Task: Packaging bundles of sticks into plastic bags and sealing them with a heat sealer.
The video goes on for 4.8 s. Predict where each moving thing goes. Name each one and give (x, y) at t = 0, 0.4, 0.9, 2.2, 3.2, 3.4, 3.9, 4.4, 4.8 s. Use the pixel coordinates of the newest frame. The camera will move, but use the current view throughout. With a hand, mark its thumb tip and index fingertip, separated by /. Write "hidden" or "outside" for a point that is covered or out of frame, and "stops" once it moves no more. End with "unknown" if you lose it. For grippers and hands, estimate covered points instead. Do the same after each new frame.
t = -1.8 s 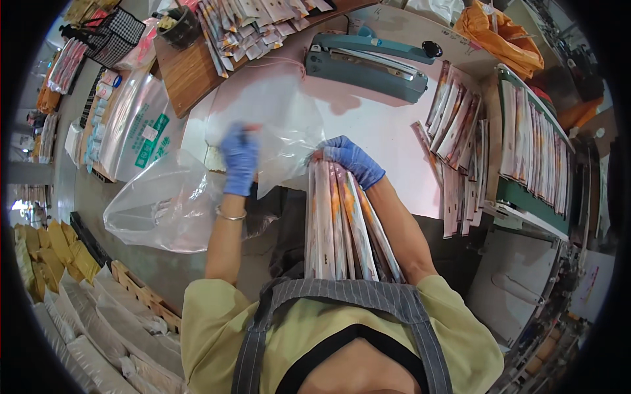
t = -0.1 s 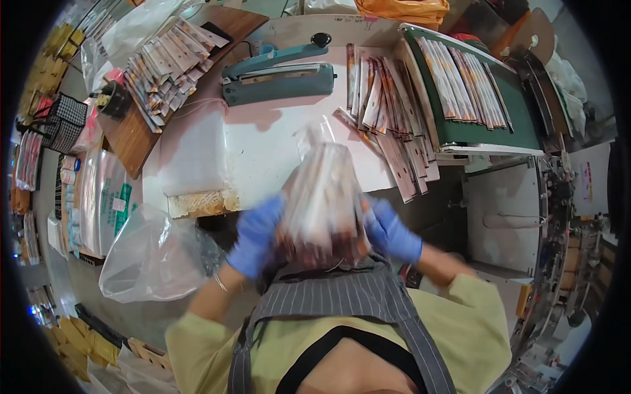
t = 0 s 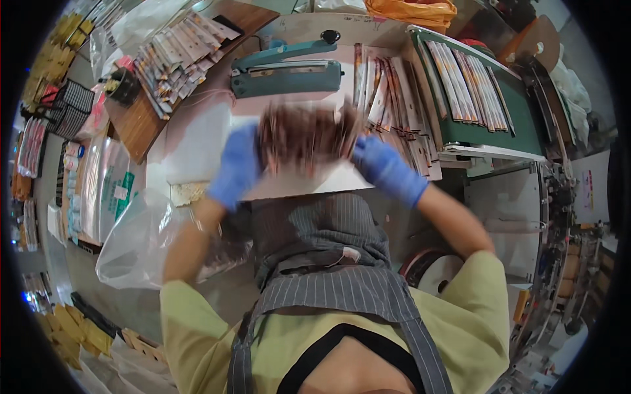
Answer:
bundle of wrapped sticks: (308, 136) (321, 125) (333, 108) (290, 132) stops
clear plastic bag: (308, 138) (320, 120) (327, 97) (291, 127) stops
bundle of wrapped sticks: (394, 106) (394, 106) hidden (399, 111) (378, 112) (373, 107) (374, 107) (378, 136) (376, 131)
left hand: (266, 142)/(266, 134) (279, 76)/(283, 82) (338, 127)/(332, 91) (376, 126)/(354, 107) (383, 165)/(363, 136) (364, 171)/(355, 149) (358, 120)/(336, 103) (379, 144)/(377, 140) (378, 164)/(366, 138)
right hand: (358, 159)/(356, 154) (364, 113)/(361, 107) (329, 63)/(336, 56) (406, 183)/(443, 171) (397, 87)/(415, 85) (396, 91)/(414, 89) (400, 88)/(418, 88) (391, 133)/(382, 137) (381, 160)/(386, 134)

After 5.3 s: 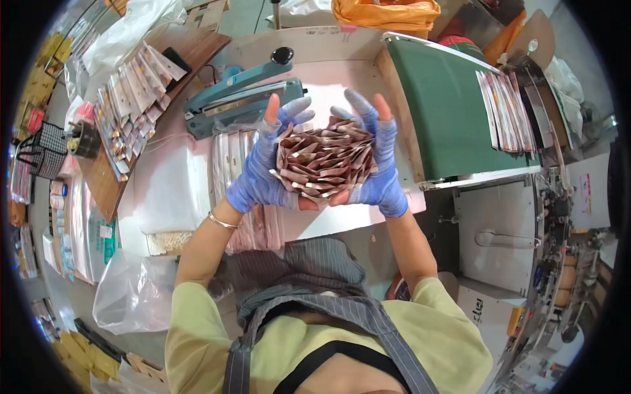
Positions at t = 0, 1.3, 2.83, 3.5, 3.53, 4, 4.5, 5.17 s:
bundle of wrapped sticks: (240, 185) (240, 185) (240, 185) (240, 185) (240, 185) (240, 185) (240, 185) (259, 186)
clear plastic bag: (239, 180) (239, 180) (239, 180) (239, 180) (239, 180) (239, 180) (239, 180) (258, 182)
bundle of wrapped sticks: (324, 163) (268, 269) (281, 265) (322, 240) (311, 230) (306, 185) (317, 175) (274, 171)
clear plastic bag: hidden (189, 196) (229, 193) (321, 228) (310, 223) (305, 179) (308, 159) (274, 165)
teal heat sealer: (243, 102) (243, 102) (243, 102) (243, 102) (243, 102) (243, 102) (243, 102) (258, 94)
left hand: (318, 200)/(280, 88) (215, 202)/(212, 202) (247, 232)/(242, 214) (283, 247)/(287, 228) (274, 232)/(278, 210) (234, 138)/(226, 142) (321, 157)/(309, 136) (220, 137)/(233, 139)
right hand: (335, 207)/(373, 96) (218, 210)/(224, 217) (254, 204)/(246, 156) (354, 260)/(353, 239) (350, 247)/(348, 229) (385, 175)/(386, 170) (288, 77)/(293, 69) (272, 78)/(271, 74)

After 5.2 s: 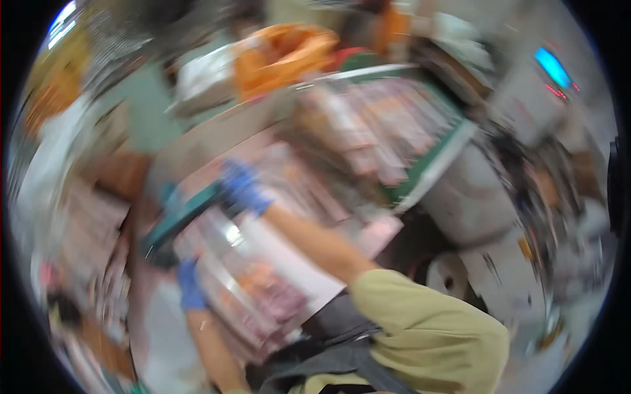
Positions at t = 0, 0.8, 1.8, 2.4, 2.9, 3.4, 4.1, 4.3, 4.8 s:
bundle of wrapped sticks: (248, 308) (270, 295) hidden outside hidden hidden outside stops
clear plastic bag: (245, 305) (267, 292) hidden outside hidden hidden outside stops
bundle of wrapped sticks: (245, 279) (201, 332) outside hidden hidden hidden hidden hidden hidden
clear plastic bag: (242, 274) (201, 332) outside hidden hidden hidden hidden hidden hidden
bundle of wrapped sticks: (301, 182) (301, 182) (301, 182) (301, 182) (301, 182) (289, 188) (294, 232) (296, 256) (275, 284)
left hand: (177, 273)/(189, 268) (211, 391)/(219, 371) outside unknown
right hand: (192, 196)/(189, 191) (274, 272)/(271, 236) unknown

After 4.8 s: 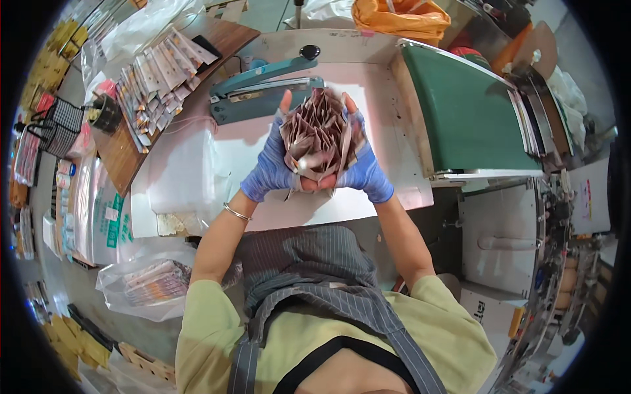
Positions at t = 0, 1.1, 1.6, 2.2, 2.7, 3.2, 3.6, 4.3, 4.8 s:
bundle of wrapped sticks: (318, 138) (293, 261) (289, 258) (291, 254) (311, 249) (307, 245) (254, 163) (298, 143) (280, 145)
clear plastic bag: hidden (200, 190) (219, 182) (222, 186) (252, 164) (299, 229) (254, 166) (293, 127) (278, 136)
left hand: (315, 185)/(290, 89) (215, 214)/(200, 217) (249, 198)/(244, 200) (246, 196)/(242, 198) (264, 185)/(270, 153) (292, 271)/(315, 260) (210, 106)/(209, 90) (310, 134)/(295, 116) (269, 115)/(269, 111)
right hand: (325, 182)/(349, 92) (276, 199)/(271, 203) (259, 196)/(258, 203) (264, 193)/(262, 198) (292, 183)/(286, 182) (340, 260)/(330, 251) (319, 118)/(317, 114) (312, 97)/(319, 85) (301, 51)/(300, 50)

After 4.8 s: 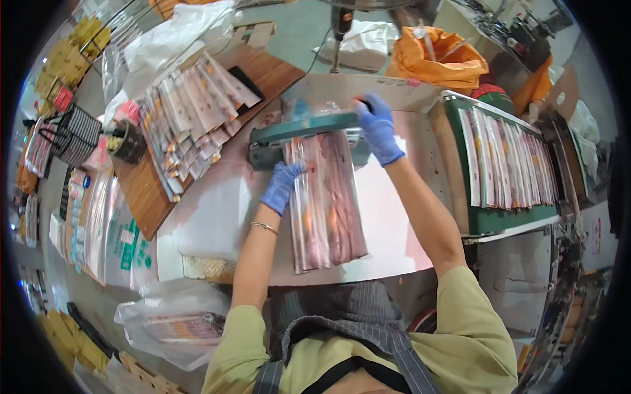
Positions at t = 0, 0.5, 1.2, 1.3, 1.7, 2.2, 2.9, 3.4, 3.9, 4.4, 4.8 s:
bundle of wrapped sticks: (325, 202) (295, 235) stops
clear plastic bag: (324, 192) (296, 233) stops
bundle of wrapped sticks: hidden (423, 175) (423, 175) (423, 175) (423, 175) (423, 175) (398, 183) (415, 201) (395, 276) (359, 297) (365, 306)
clear plastic bag: hidden (220, 217) (244, 211) (264, 205) (280, 195) (272, 199) (272, 199) (272, 199) (272, 199) (289, 197) (331, 225)
left hand: (313, 166)/(312, 160) (226, 227)/(221, 220) (218, 198)/(214, 195) (249, 207)/(243, 197) (260, 197)/(260, 180) (386, 189)/(381, 164) (406, 167)/(388, 152) (395, 235)/(403, 174) (396, 251)/(403, 215) (306, 216)/(302, 205) (338, 265)/(359, 255)
right hand: (354, 103)/(353, 100) (367, 117)/(365, 114) (279, 202)/(283, 199) (281, 205)/(285, 203) (335, 189)/(347, 176) (526, 163)/(527, 168) (403, 155)/(393, 159) (408, 249)/(430, 173) (401, 242)/(401, 188) (339, 235)/(327, 235) (367, 264)/(355, 253)

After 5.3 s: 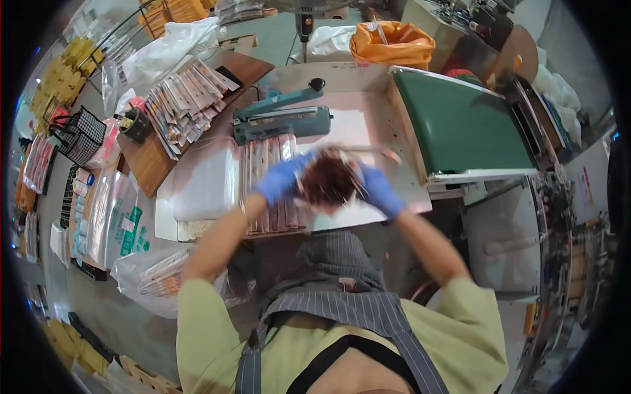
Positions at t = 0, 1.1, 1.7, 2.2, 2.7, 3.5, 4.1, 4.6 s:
bundle of wrapped sticks: (270, 184) (270, 184) (270, 184) (282, 200) (294, 215) (167, 300) (194, 294) (176, 294)
clear plastic bag: (270, 181) (270, 181) (270, 181) (282, 200) (294, 218) (168, 299) (194, 294) (178, 292)
bundle of wrapped sticks: (328, 180) (370, 150) (323, 171) (288, 176) (294, 201) (153, 291) (175, 286) (163, 286)
clear plastic bag: (328, 180) (341, 152) (323, 171) (285, 177) (295, 197) (160, 278) (188, 273) (170, 282)
teal heat sealer: (281, 116) (281, 116) (272, 122) (279, 128) (294, 122) stops
large translucent bag with green print: (158, 279) (158, 279) (158, 279) (158, 279) (158, 279) (181, 318) (182, 313) (178, 292)
left hand: (308, 183)/(317, 158) (330, 132)/(321, 132) (313, 141)/(313, 138) (271, 147)/(283, 144) (295, 182)/(295, 179) (131, 285)/(129, 272) (143, 277)/(139, 271) (140, 297)/(127, 278)
right hand: (359, 174)/(351, 172) (341, 141)/(351, 128) (301, 71)/(302, 73) (314, 104)/(313, 104) (304, 214)/(301, 210) (179, 288)/(163, 266) (202, 270)/(186, 257) (163, 293)/(158, 277)

